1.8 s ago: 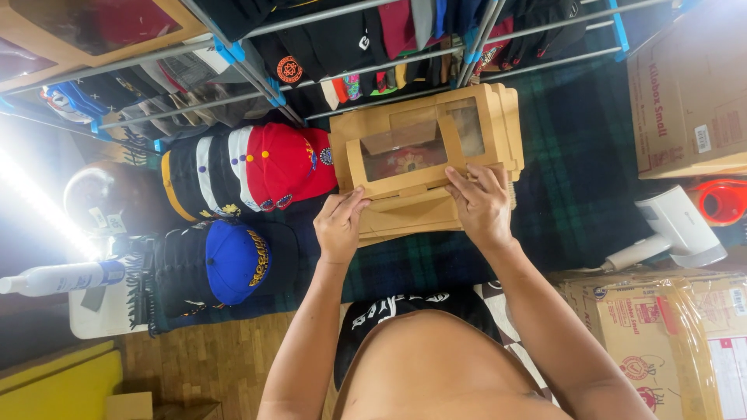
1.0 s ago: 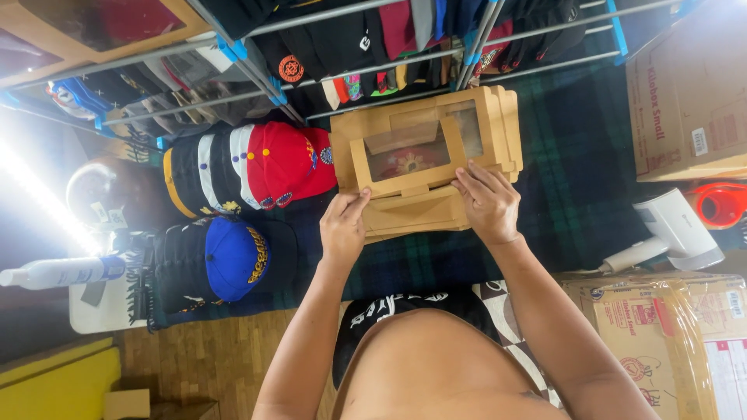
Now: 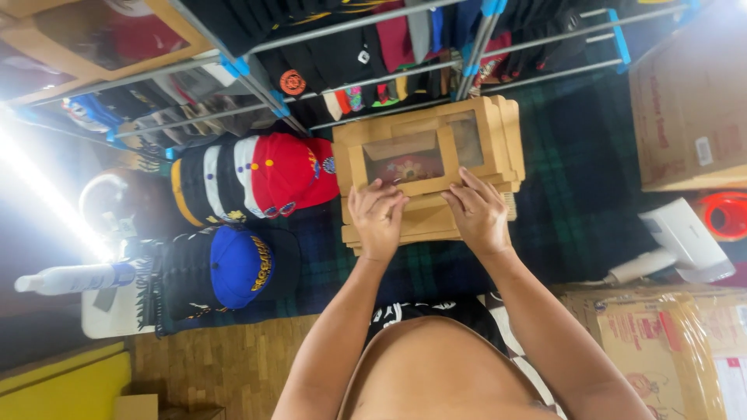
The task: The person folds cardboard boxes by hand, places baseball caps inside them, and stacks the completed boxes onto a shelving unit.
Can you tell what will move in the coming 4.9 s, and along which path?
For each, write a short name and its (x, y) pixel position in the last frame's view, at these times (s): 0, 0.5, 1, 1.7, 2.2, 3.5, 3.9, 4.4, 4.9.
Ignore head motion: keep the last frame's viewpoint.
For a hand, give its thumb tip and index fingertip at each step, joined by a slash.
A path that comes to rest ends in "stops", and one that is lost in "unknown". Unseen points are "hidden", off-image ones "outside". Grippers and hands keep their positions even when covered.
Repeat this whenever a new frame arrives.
windowed cardboard box with red sun-emblem cap: (404, 161) (411, 171) (369, 206) hidden outside outside hidden hidden hidden
foldable brown cardboard box with window: (469, 140) (469, 140) (469, 140) (469, 140) (469, 140) (469, 140) (469, 140) (469, 140) (418, 172)
left hand: (410, 197)/(404, 197) (394, 206)/(370, 190) (345, 270)/(300, 234) outside outside unknown
right hand: (444, 190)/(452, 186) (451, 194)/(474, 168) (413, 211)/(433, 169) unknown

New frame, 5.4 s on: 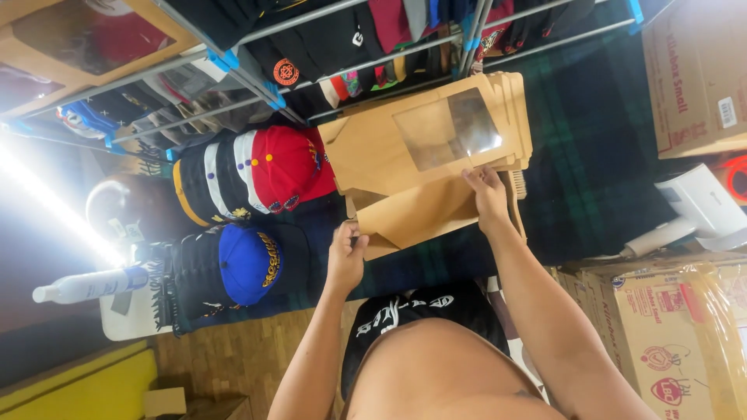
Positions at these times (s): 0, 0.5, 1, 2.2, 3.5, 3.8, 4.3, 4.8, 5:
foldable brown cardboard box with window: (414, 163) (296, 220) (364, 200) (416, 218) (377, 231) (362, 229) (356, 218) (352, 240) (354, 234)
left hand: (365, 237)/(364, 234) (358, 261)/(378, 255) (429, 238)/(438, 221) (425, 242)/(408, 203) (397, 213)/(393, 207) (397, 221)/(389, 209) (338, 183)/(316, 145) (361, 214)/(373, 198) (368, 213)/(367, 194)
right hand: (461, 169)/(469, 171) (448, 166)/(434, 154) (404, 242)/(423, 169) (462, 188)/(469, 193) (426, 213)/(439, 179) (412, 214)/(407, 185) (396, 218)/(397, 201) (386, 231)/(381, 209) (389, 233)/(384, 212)

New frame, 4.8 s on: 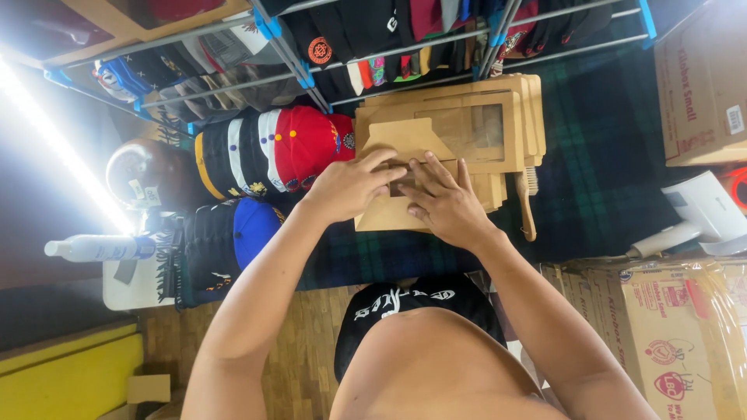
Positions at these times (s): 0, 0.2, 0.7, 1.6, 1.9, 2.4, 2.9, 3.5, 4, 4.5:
foldable brown cardboard box with window: (404, 175) (403, 176) (402, 178) (418, 172) (424, 176) (431, 176) (436, 178) (443, 179) stops
left hand: (385, 189)/(398, 175) (390, 192)/(391, 174) (400, 197)/(394, 169) (419, 188)/(392, 163) (416, 189)/(399, 158) (420, 190)/(403, 157) (427, 192)/(408, 157) (433, 197)/(417, 158) stops
right hand: (407, 210)/(402, 190) (409, 212)/(405, 193) (402, 217)/(401, 179) (426, 162)/(430, 165) (426, 166)/(426, 142) (445, 162)/(443, 146) (447, 175)/(459, 169) (459, 190)/(472, 183) (459, 174)/(480, 171) (462, 182)/(476, 177)

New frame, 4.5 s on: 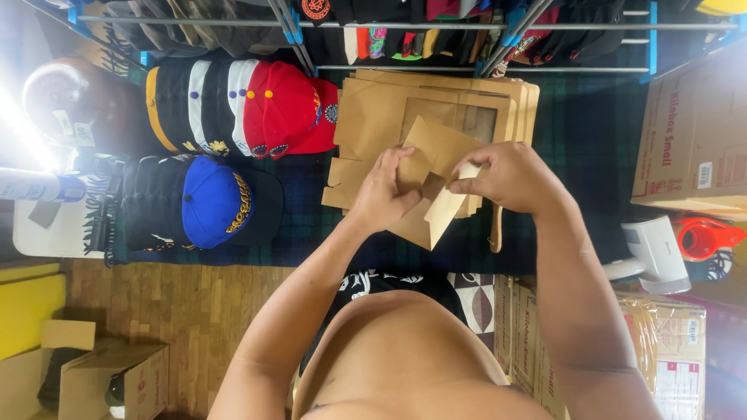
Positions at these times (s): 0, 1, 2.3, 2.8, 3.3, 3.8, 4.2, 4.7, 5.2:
foldable brown cardboard box with window: (432, 181) (434, 156) (451, 177) (455, 176) (412, 136) (367, 121) (286, 127) (257, 150) (268, 169)
left hand: (417, 195)/(410, 152) (422, 188)/(417, 195) (421, 203)/(414, 156) (428, 196)/(413, 156) (389, 174)/(359, 109) (304, 147)/(310, 150) (325, 195)/(275, 135) (245, 119)/(265, 129) (190, 171)/(174, 169)
right hand: (447, 190)/(461, 187) (463, 161)/(467, 168) (470, 159)/(471, 155) (459, 155)/(520, 127) (490, 162)/(483, 159) (408, 159)/(424, 146) (338, 189)/(351, 158) (343, 180)/(365, 148) (354, 178)/(368, 146)

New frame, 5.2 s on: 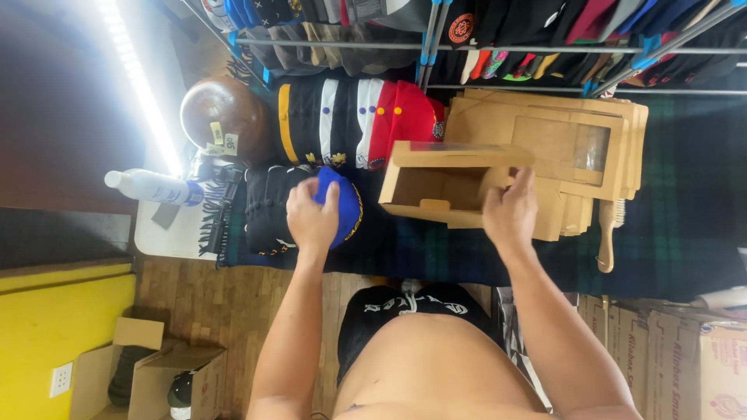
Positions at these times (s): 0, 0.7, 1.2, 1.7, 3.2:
foldable brown cardboard box with window: (449, 184) (543, 148) (566, 135) (566, 135) (548, 131)
blue cap with yellow lettering and black brim: (341, 208) (379, 203) (470, 236) (493, 164) (507, 158)
left hand: (337, 183)/(319, 181) (369, 215)/(374, 203) (477, 181)/(497, 159) (505, 99)/(519, 91) (498, 122)/(491, 104)
right hand: (500, 195)/(515, 164) (572, 163)/(592, 155) (589, 275)/(549, 259) (614, 181)/(605, 172) (573, 157)/(577, 141)

